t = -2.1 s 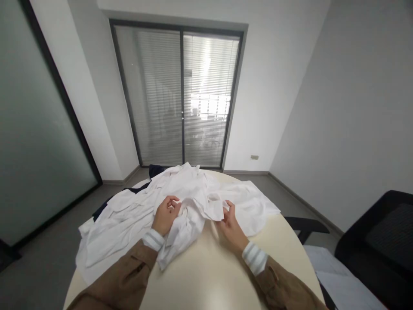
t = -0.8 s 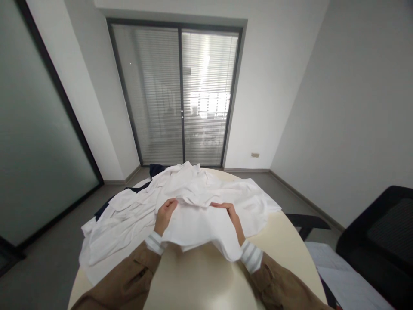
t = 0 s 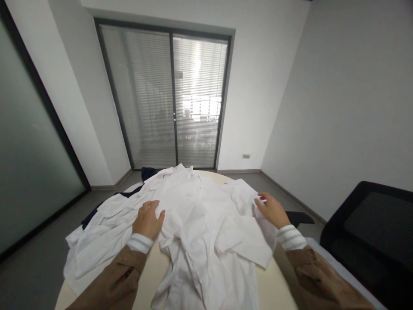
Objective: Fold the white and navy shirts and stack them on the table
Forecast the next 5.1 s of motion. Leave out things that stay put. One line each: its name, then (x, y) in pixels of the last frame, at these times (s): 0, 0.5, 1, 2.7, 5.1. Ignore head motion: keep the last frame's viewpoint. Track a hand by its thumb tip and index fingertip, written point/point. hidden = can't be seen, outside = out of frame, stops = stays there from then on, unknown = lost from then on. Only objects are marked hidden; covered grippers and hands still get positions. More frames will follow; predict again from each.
white long-sleeved shirt: (208, 237) (209, 232) (204, 224) (197, 238) (193, 242)
left hand: (162, 210)/(159, 202) (160, 199)/(160, 193) (157, 184)/(161, 175) (148, 205)/(152, 195) unknown

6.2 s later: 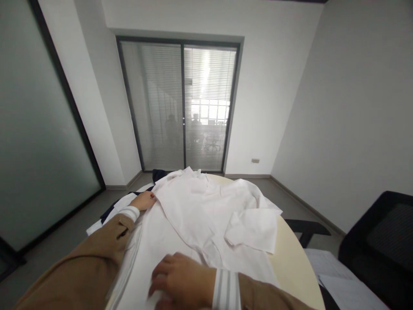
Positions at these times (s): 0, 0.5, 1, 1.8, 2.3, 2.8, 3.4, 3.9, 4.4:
white long-sleeved shirt: (201, 239) (201, 239) (201, 238) (203, 235) (205, 237) (206, 237) (206, 236) (204, 231) (203, 231)
left hand: (157, 201)/(156, 200) (165, 197)/(160, 194) (166, 196)/(161, 189) (171, 195)/(171, 190) (214, 254)/(223, 232) (205, 202)/(209, 208) (202, 225)/(201, 230) (191, 223)/(194, 218) (179, 214)/(180, 215)
right hand: (158, 303)/(153, 292) (210, 227)/(208, 216) (215, 230)/(212, 215) (238, 243)/(230, 224) (245, 187)/(243, 189) (205, 249)/(197, 248) (247, 192)/(251, 189) (241, 186)/(242, 189) (239, 187)/(238, 185)

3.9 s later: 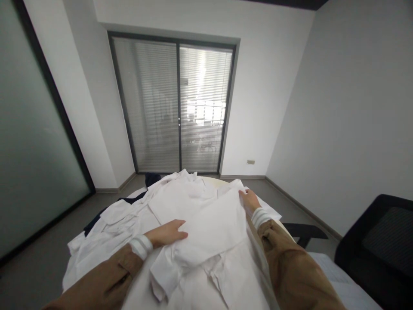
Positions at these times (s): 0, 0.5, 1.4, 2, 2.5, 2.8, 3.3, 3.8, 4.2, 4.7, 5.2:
white long-sleeved shirt: (201, 242) (200, 242) (204, 250) (204, 250) (205, 250) (204, 249) (202, 239) (202, 236) (202, 239) (203, 243) (203, 247)
left hand: (187, 236)/(190, 228) (174, 224)/(175, 225) (179, 225)/(176, 224) (185, 233)/(185, 238) (187, 233)/(181, 234) (190, 235)/(191, 224) (193, 241)/(196, 227) (196, 235)/(198, 223) (195, 234)/(199, 222) (195, 235)/(199, 223) (182, 233)/(185, 226)
right hand: (240, 191)/(241, 193) (238, 192)/(236, 190) (257, 220)/(255, 217) (255, 219)/(256, 220) (258, 219)/(255, 222) (249, 210)/(252, 214) (244, 193)/(244, 195) (234, 196)/(238, 189) (237, 199)/(238, 189) (243, 199)/(241, 192) (250, 201)/(246, 193)

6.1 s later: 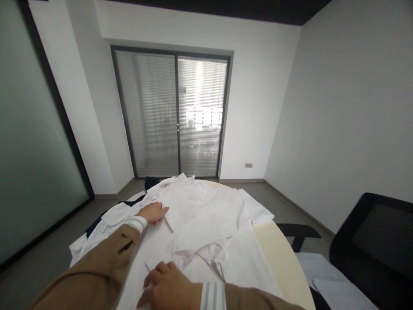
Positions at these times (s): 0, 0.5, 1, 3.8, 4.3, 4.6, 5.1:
white long-sleeved shirt: (200, 245) (200, 247) (198, 246) (196, 230) (197, 232) (198, 232) (202, 243)
left hand: (168, 208)/(162, 215) (158, 202)/(153, 202) (160, 207)/(158, 202) (183, 225)/(187, 222) (181, 226)/(188, 222) (178, 235)/(176, 227) (178, 234)/(177, 233)

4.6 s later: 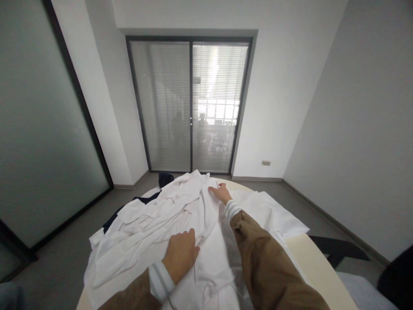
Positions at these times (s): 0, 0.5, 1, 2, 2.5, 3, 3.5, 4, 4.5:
white long-sleeved shirt: (218, 245) (223, 258) (232, 268) (237, 266) (235, 257) (230, 252) (230, 254) (235, 258) (235, 259)
left hand: (195, 247)/(193, 236) (197, 247)/(195, 245) (219, 261)/(215, 255) outside outside (229, 309)/(233, 286) (228, 290)/(227, 254) (230, 290)/(229, 260) (233, 267)/(232, 244)

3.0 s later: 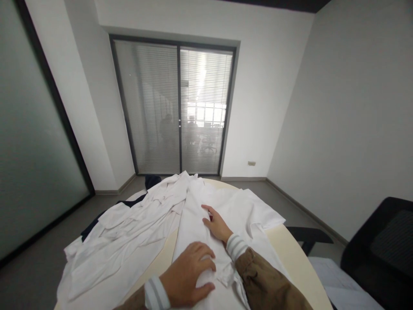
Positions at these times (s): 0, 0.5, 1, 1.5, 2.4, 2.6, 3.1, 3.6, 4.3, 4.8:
white long-sleeved shirt: (214, 245) (215, 247) (220, 251) (220, 252) (210, 250) (210, 251) (210, 253) (209, 253) stops
left hand: (212, 296)/(216, 275) (211, 279)/(211, 247) (213, 279)/(213, 252) (216, 259)/(217, 238) (213, 252)/(211, 229) (213, 254)/(212, 230) (208, 251)/(210, 226) (208, 250)/(209, 229) (205, 250)/(213, 234) (208, 243)/(208, 225)
right hand: (204, 220)/(201, 206) (218, 209)/(214, 202) (252, 209)/(254, 211) (247, 210)/(243, 194) (210, 223)/(207, 207) (211, 229)/(210, 216) (220, 245)/(211, 228) (229, 275)/(237, 266) (218, 302)/(207, 278) outside

